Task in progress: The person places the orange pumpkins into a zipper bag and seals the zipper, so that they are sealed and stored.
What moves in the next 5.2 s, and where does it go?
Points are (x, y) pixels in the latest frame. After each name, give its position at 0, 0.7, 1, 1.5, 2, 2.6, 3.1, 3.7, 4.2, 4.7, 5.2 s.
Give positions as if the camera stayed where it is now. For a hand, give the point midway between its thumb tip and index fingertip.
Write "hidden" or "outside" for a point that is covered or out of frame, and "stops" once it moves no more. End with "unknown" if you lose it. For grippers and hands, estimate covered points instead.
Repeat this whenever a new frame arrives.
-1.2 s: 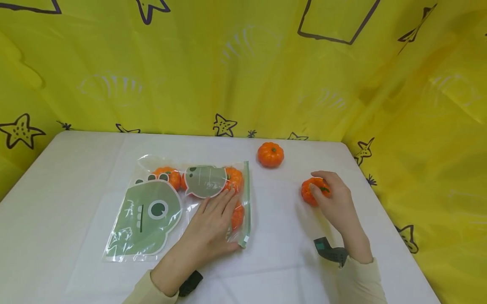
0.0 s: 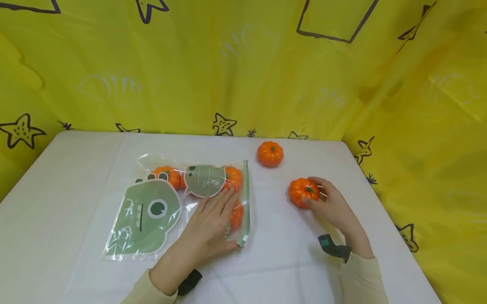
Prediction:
small orange pumpkin: (304, 193) (292, 195) (290, 195) (277, 198) (259, 210) (249, 211) (245, 213) (241, 213) (231, 211) (226, 211) (223, 212)
right hand: (309, 189) (295, 192) (293, 192) (279, 198) (259, 210) (256, 209) (255, 211) (256, 212) (257, 214) (252, 218) (249, 222)

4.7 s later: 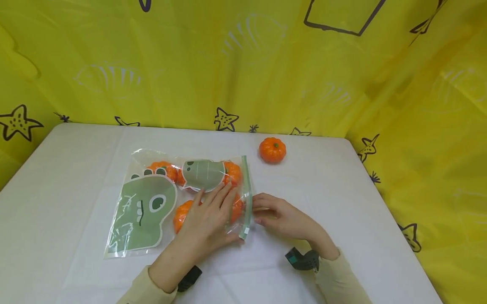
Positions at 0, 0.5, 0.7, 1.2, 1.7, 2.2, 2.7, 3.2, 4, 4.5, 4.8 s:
small orange pumpkin: (272, 149) (272, 149) (272, 149) (272, 149) (272, 149) (271, 150) (270, 150) (271, 151) (273, 153) (276, 157) (275, 164)
right hand: (253, 216) (251, 220) (252, 219) (269, 193) (274, 169) (269, 148) (267, 146) (267, 148) (269, 151) (272, 157) (272, 164)

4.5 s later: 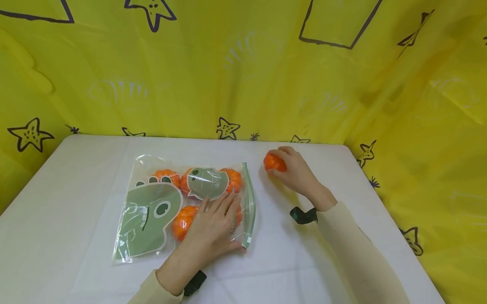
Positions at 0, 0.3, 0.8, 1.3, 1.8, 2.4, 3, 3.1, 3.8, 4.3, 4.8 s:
small orange pumpkin: (276, 163) (276, 170) (272, 184) (268, 196) (259, 205) (256, 211) (253, 211) (254, 211) (245, 212) (239, 213) (231, 212)
right hand: (272, 163) (273, 170) (269, 185) (265, 197) (257, 206) (262, 210) (262, 209) (264, 210) (258, 210) (256, 215) (252, 218)

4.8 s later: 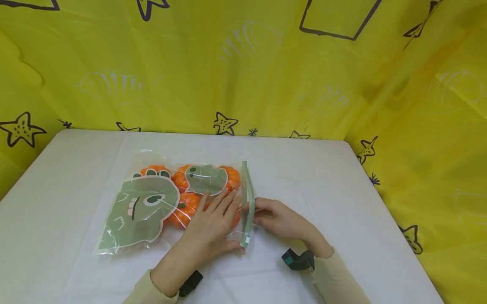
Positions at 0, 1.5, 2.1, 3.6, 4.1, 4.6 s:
clear zipper bag with green dinosaur print: (178, 203) (177, 207) (184, 206) stops
left hand: (245, 223) (247, 229) (249, 237) (248, 232) stops
right hand: (249, 217) (248, 174) (249, 174) (253, 226) stops

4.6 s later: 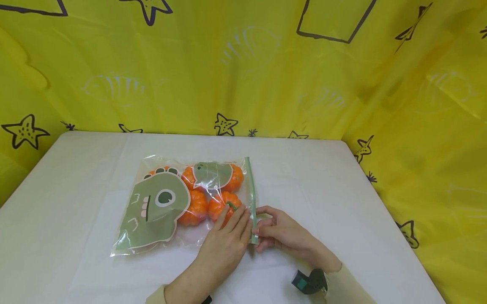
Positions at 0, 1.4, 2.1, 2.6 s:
right hand: (256, 224) (256, 196) (254, 182) (252, 173)

